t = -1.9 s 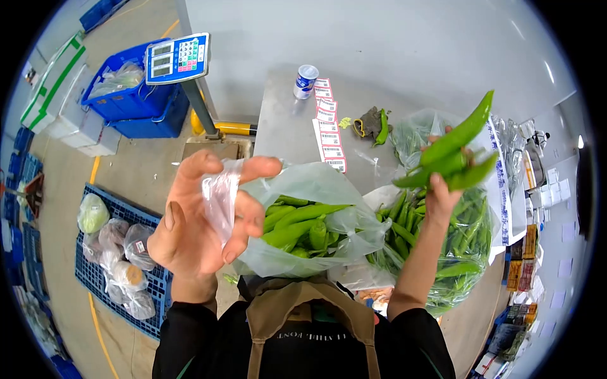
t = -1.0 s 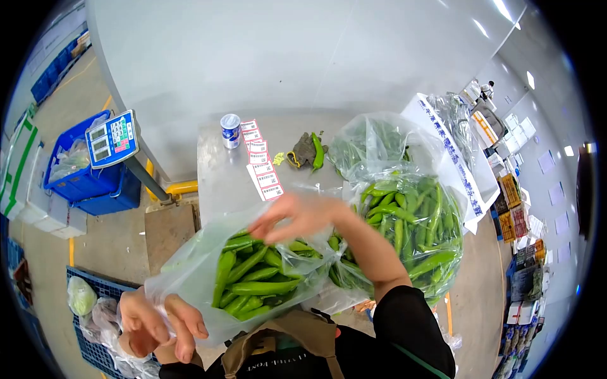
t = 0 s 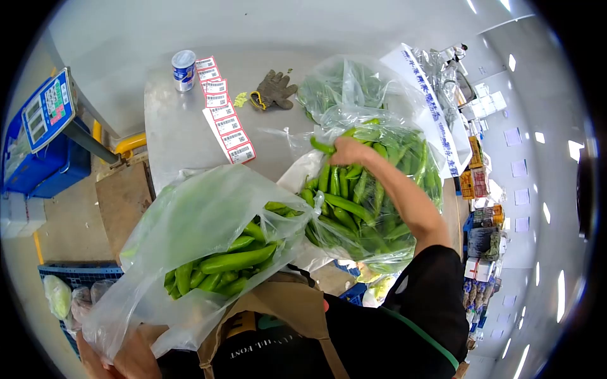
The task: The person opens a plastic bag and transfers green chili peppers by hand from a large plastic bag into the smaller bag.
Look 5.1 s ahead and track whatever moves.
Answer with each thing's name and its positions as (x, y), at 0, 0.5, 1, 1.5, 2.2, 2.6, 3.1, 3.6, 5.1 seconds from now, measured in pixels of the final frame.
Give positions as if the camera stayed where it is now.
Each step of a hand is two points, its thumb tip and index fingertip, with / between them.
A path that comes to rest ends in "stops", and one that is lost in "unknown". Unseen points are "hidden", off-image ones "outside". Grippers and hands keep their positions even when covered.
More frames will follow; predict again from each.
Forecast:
small translucent plastic bag: (209, 248) (197, 295) (175, 346) outside (235, 336) (243, 327) (214, 376) outside (252, 353)
single curved green chili pepper: (324, 147) (318, 157) (311, 153) hidden hidden hidden hidden hidden hidden
handful of green chili peppers: hidden hidden (326, 181) (405, 181) hidden hidden hidden hidden hidden
handful of green chili peppers: hidden hidden hidden hidden hidden (332, 221) (319, 212) (317, 201) (224, 303)
left hand: outside/(137, 368) outside outside outside/(123, 371) unknown
right hand: (330, 162)/(339, 158) (319, 172)/(329, 168) (310, 169)/(320, 164) (427, 174)/(425, 127) (318, 221)/(311, 200) (330, 224)/(335, 205) (315, 217)/(319, 189) (319, 198)/(322, 180) (221, 269)/(202, 233)

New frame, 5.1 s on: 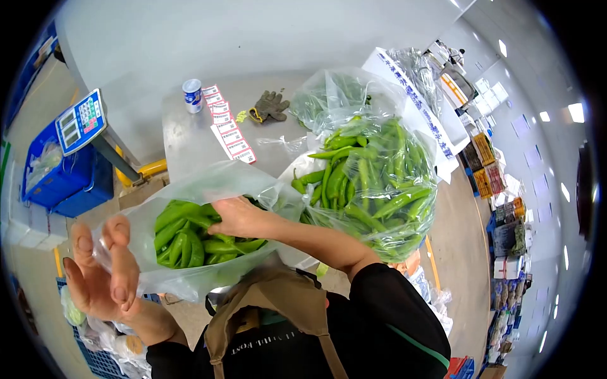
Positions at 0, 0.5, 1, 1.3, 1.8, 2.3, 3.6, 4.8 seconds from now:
small translucent plastic bag: (204, 229) (207, 227) (203, 225) (206, 221) (199, 243) (144, 251) (137, 233) (124, 232)
handful of green chili peppers: hidden (340, 152) (315, 148) (328, 110) (187, 216) hidden hidden hidden
left hand: (65, 260)/(84, 238) (71, 243)/(91, 238) (68, 251)/(85, 244) (64, 222)/(86, 200) (35, 276)/(59, 268) unknown
right hand: (216, 229)/(201, 196) (345, 165)/(323, 145) (324, 154)/(315, 141) (310, 138)/(309, 109) (199, 215)/(177, 190) (258, 278)/(253, 255) (156, 201)/(157, 197) (140, 214)/(136, 209)

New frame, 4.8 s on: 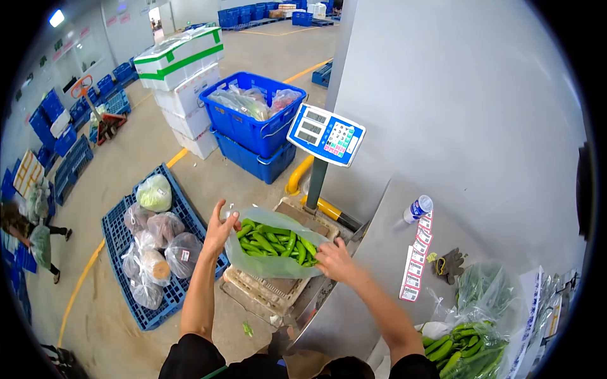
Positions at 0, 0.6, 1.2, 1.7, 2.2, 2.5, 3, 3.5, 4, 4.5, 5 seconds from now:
large clear bag of green chili peppers: (465, 352) (465, 352) (451, 378) (461, 362) (461, 365) (461, 362) (457, 356) stops
handful of green chili peppers: hidden hidden hidden hidden (447, 339) (442, 334) (436, 336) (433, 331) (462, 308) (303, 280) hidden
left hand: (236, 214)/(225, 201) (373, 294)/(375, 290) (452, 360)/(453, 345) (454, 353)/(451, 343) (449, 350)/(450, 344) (443, 350)/(444, 342) (439, 347)/(441, 338) (438, 345)/(440, 338) (459, 332)/(469, 310) (309, 271)/(306, 258) (251, 229)/(240, 230)
right hand: (318, 266)/(319, 260) (441, 353)/(451, 349) outside outside outside (450, 355)/(458, 344) (459, 341)/(462, 328) (433, 371)/(447, 336) (470, 345)/(467, 331) (414, 327)/(418, 312) (420, 305)/(432, 303)

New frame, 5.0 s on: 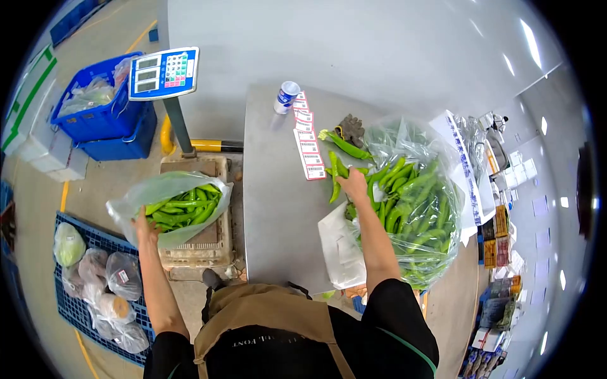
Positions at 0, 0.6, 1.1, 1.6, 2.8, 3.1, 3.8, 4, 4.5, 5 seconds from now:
small translucent plastic bag: (175, 207) (163, 208) (162, 204) (152, 201) (172, 201) (159, 203) (172, 199) (177, 200) (180, 198) (174, 201)
handful of green chili peppers: (338, 174) (335, 162) (311, 131) (169, 210) hidden hidden hidden hidden hidden hidden
handful of green chili peppers: hidden hidden hidden hidden hidden hidden hidden (403, 175) (393, 165) (379, 147)
left hand: (143, 204)/(138, 213) (114, 216)/(103, 220) (112, 200)/(124, 196) (97, 203)/(116, 197) (110, 223)/(118, 225) (105, 227)/(113, 225) (110, 223)/(116, 222) (116, 222)/(119, 220) (118, 214)/(123, 214) (125, 216)/(132, 216)
right hand: (337, 180)/(348, 173) (341, 172)/(341, 156) (297, 136)/(310, 112) (178, 214)/(173, 195) (390, 170)/(401, 170) (395, 167)/(402, 165) (393, 168)/(398, 170) (387, 166)/(397, 168) (382, 163)/(395, 162) (386, 133)/(400, 125)

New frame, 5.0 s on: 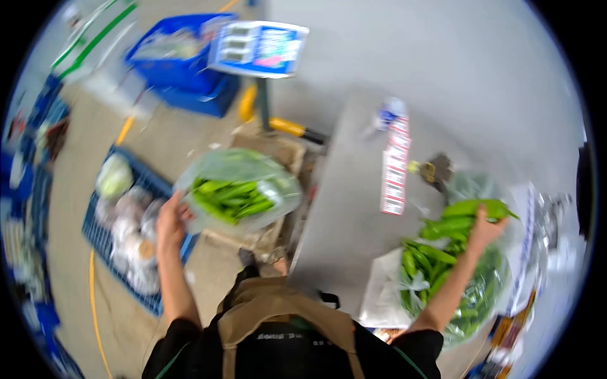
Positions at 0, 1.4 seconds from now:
right hand: (480, 204)/(495, 201) (404, 232)/(411, 219)

